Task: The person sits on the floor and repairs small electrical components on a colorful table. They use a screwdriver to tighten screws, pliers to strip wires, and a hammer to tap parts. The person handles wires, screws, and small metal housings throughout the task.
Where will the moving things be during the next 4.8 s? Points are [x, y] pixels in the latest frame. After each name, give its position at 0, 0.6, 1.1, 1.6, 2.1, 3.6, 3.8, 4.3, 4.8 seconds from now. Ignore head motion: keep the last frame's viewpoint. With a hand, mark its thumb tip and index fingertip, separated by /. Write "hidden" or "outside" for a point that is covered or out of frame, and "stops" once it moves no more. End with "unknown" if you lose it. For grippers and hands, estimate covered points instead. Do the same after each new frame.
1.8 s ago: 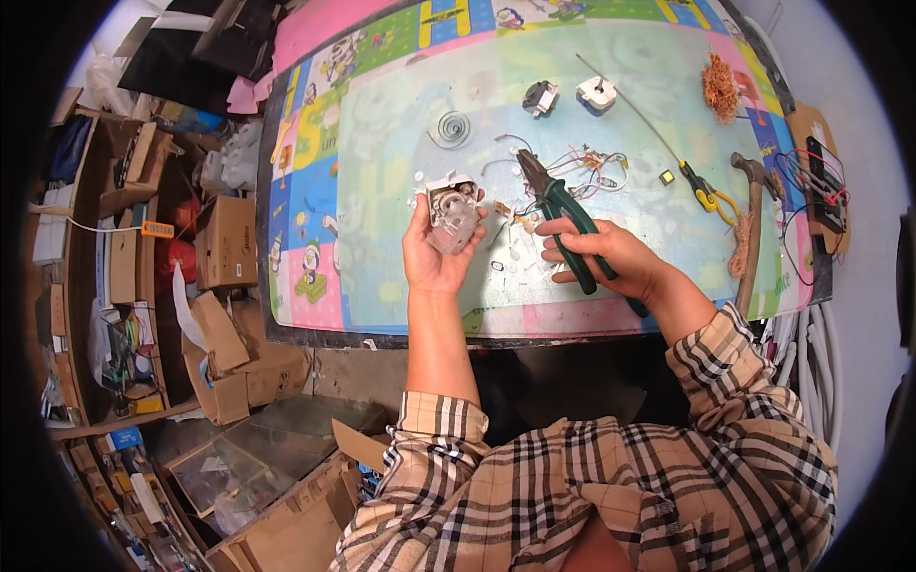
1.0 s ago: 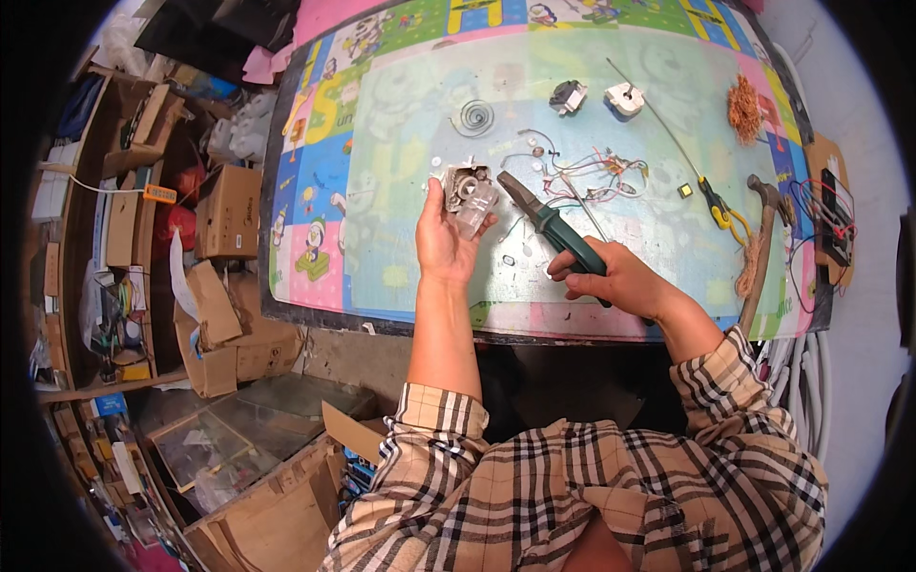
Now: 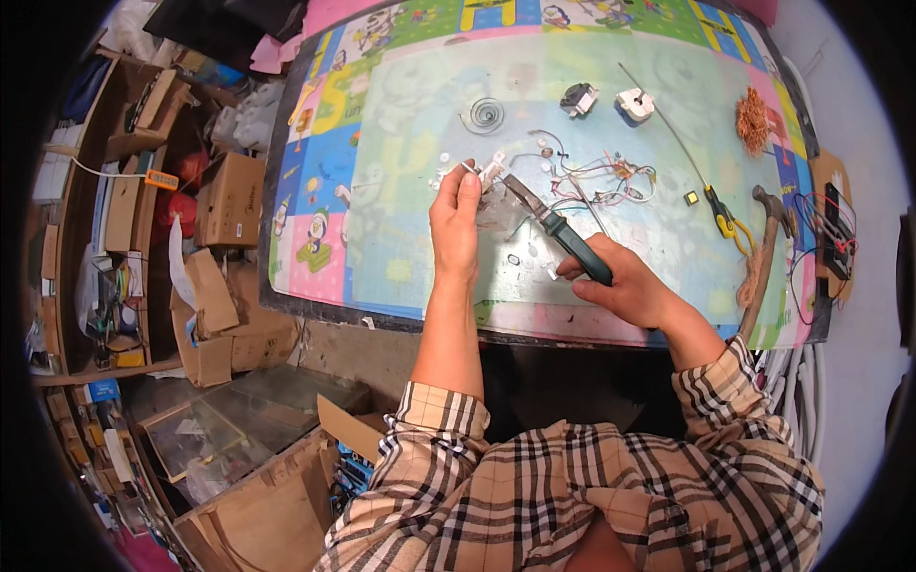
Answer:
white timer mechanism with clear plastic cover: [491, 193] [482, 184] [479, 188] [469, 183] [461, 191] [472, 186] [470, 186] [464, 191] [493, 189]
green-handled pliers: [557, 227] [590, 205] [573, 216] [552, 239] [545, 233] [579, 208] [638, 190] [681, 197] [680, 214]
left hand: [469, 174]/[476, 165] [470, 176]/[461, 161] [449, 171]/[472, 169] [461, 174]/[443, 168] [425, 178]/[453, 169] [435, 172]/[462, 163] [429, 174]/[457, 163] [426, 177]/[466, 163] [451, 175]/[483, 158]
right hand: [576, 290]/[567, 270] [595, 263]/[590, 261] [588, 278]/[584, 272] [572, 299]/[567, 291] [560, 299]/[557, 286] [591, 268]/[594, 251] [649, 236]/[654, 215] [697, 237]/[697, 224] [608, 225]/[611, 195]

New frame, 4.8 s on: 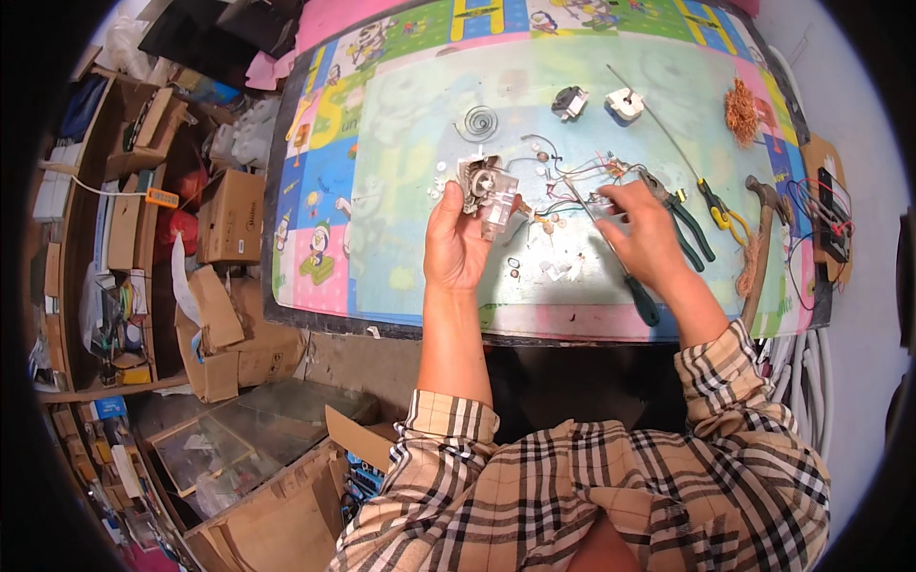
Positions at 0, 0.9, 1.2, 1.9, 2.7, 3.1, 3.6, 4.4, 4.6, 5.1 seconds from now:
white timer mechanism with clear plastic cover: [488, 194] [530, 194] [530, 199] [547, 201] [571, 217] [584, 218] [580, 218] [605, 220] stops
left hand: [446, 182]/[476, 164] [486, 186]/[525, 172] [477, 195]/[518, 178] [525, 194]/[525, 174] [552, 219]/[556, 188] [570, 225]/[564, 192] [574, 229]/[569, 197] [599, 233]/[598, 211] [602, 233]/[598, 210] [607, 242]/[586, 192]
right hand: [603, 224]/[604, 194] [556, 241]/[538, 213] [558, 251]/[538, 233] [582, 220]/[571, 174] [591, 242]/[584, 186] [605, 232]/[592, 189] [604, 227]/[588, 193] [631, 181]/[602, 198] [635, 177]/[603, 195] [617, 194]/[596, 189]

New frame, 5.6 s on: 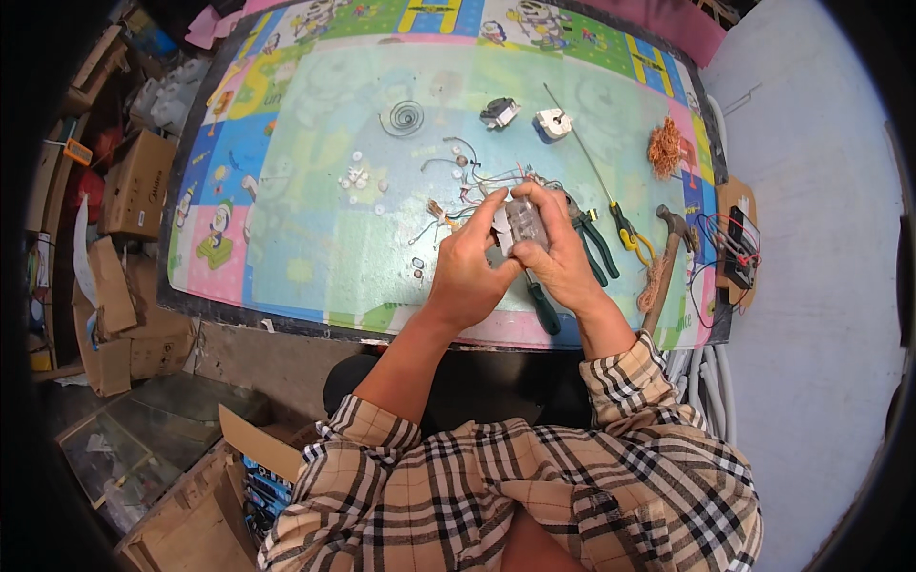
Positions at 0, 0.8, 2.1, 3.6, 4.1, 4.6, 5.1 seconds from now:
white timer mechanism with clear plastic cover: [518, 226] [512, 218] [508, 241] [504, 213] [514, 220] [514, 219] [518, 213]
left hand: [523, 256]/[502, 191] [490, 236]/[487, 179] [479, 202]/[523, 222] [505, 246]/[484, 191] [511, 258]/[493, 198] [518, 256]/[494, 200] [521, 255]/[490, 187]
right hand: [509, 249]/[519, 191] [526, 254]/[529, 183] [479, 268]/[518, 204] [537, 231]/[537, 172] [535, 232]/[523, 187] [530, 220]/[520, 197] [536, 187]/[508, 191]

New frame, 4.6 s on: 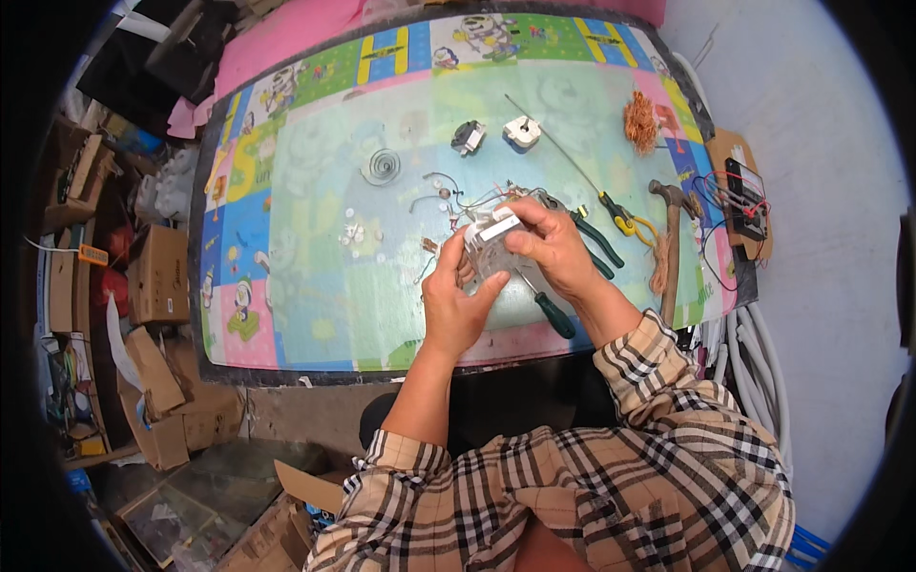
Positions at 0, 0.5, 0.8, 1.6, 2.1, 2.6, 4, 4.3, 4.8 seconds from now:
white timer mechanism with clear plastic cover: [492, 240] [498, 232] [488, 251] [472, 253] [464, 230] [463, 240] [458, 258] [461, 257] [465, 264]
left hand: [506, 274]/[472, 226] [510, 272]/[466, 215] [481, 241]/[473, 237] [452, 238]/[465, 249] [452, 246]/[458, 222] [461, 243]/[450, 225] [440, 248]/[461, 244] [447, 255]/[460, 236] [470, 265]/[450, 230]
right hand: [504, 239]/[494, 218] [510, 203]/[487, 213] [492, 217]/[479, 238] [480, 234]/[489, 262] [467, 257]/[480, 226] [470, 270]/[482, 228] [475, 284]/[458, 231] [479, 285]/[460, 231] [488, 290]/[461, 237]

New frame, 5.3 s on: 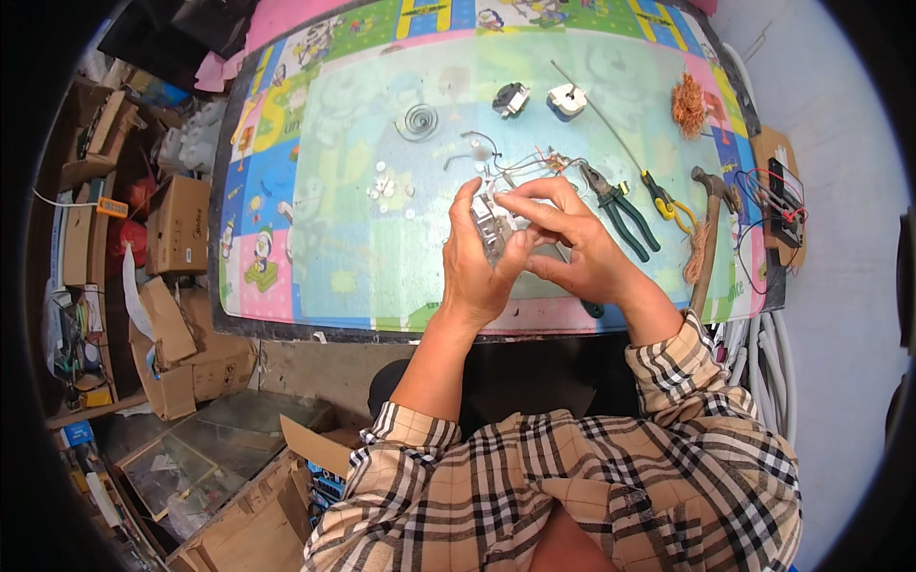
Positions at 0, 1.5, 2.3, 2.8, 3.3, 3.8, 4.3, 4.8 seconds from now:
white timer mechanism with clear plastic cover: [494, 223] [509, 221] [516, 208] [507, 210] [510, 219] [505, 200] [514, 207] [520, 212]
left hand: [523, 234]/[475, 186] [521, 242]/[491, 191] [507, 235]/[504, 182] [501, 229]/[492, 186] [495, 209]/[508, 207] [504, 226]/[482, 187] [515, 236]/[491, 185] [514, 236]/[499, 192]
right hand: [524, 255]/[504, 194] [514, 237]/[536, 221] [532, 185]/[526, 221] [528, 188]/[528, 238] [528, 189]/[511, 196] [537, 183]/[514, 177] [527, 228]/[513, 179] [533, 237]/[521, 189]

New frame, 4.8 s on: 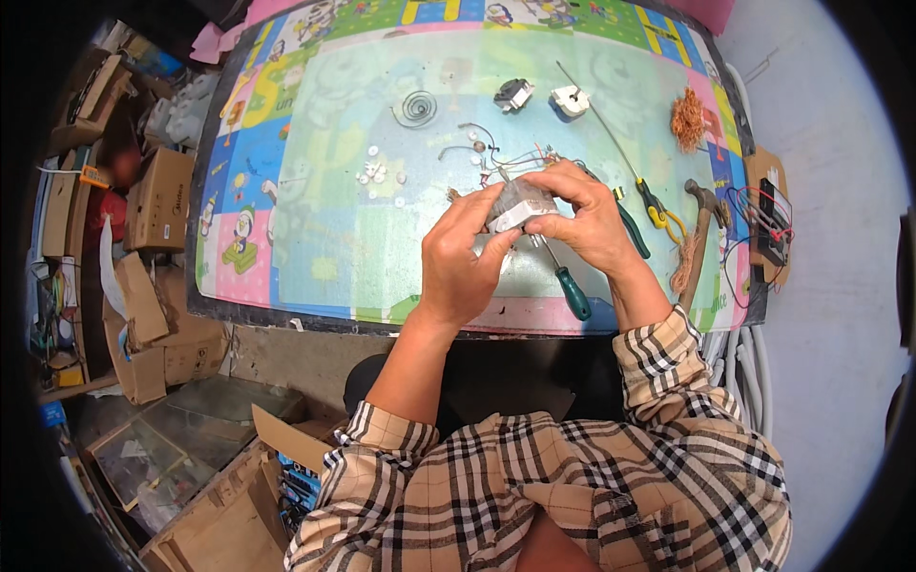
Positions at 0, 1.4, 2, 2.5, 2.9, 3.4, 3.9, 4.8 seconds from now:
white timer mechanism with clear plastic cover: [520, 206] [482, 200] [479, 197] [482, 199] [483, 204] [486, 213] [481, 202] [405, 170]
left hand: [512, 230]/[500, 183] [475, 191]/[483, 206] [473, 199]/[467, 186] [453, 185]/[476, 195] [472, 191]/[478, 205] [476, 193]/[495, 212] [489, 207]/[482, 194] [410, 178]/[403, 173]
right hand: [530, 232]/[522, 183] [510, 230]/[492, 212] [528, 181]/[504, 194] [518, 179]/[499, 210] [498, 191]/[496, 229] [502, 191]/[495, 225] [507, 188]/[495, 218] [551, 204]/[553, 206]

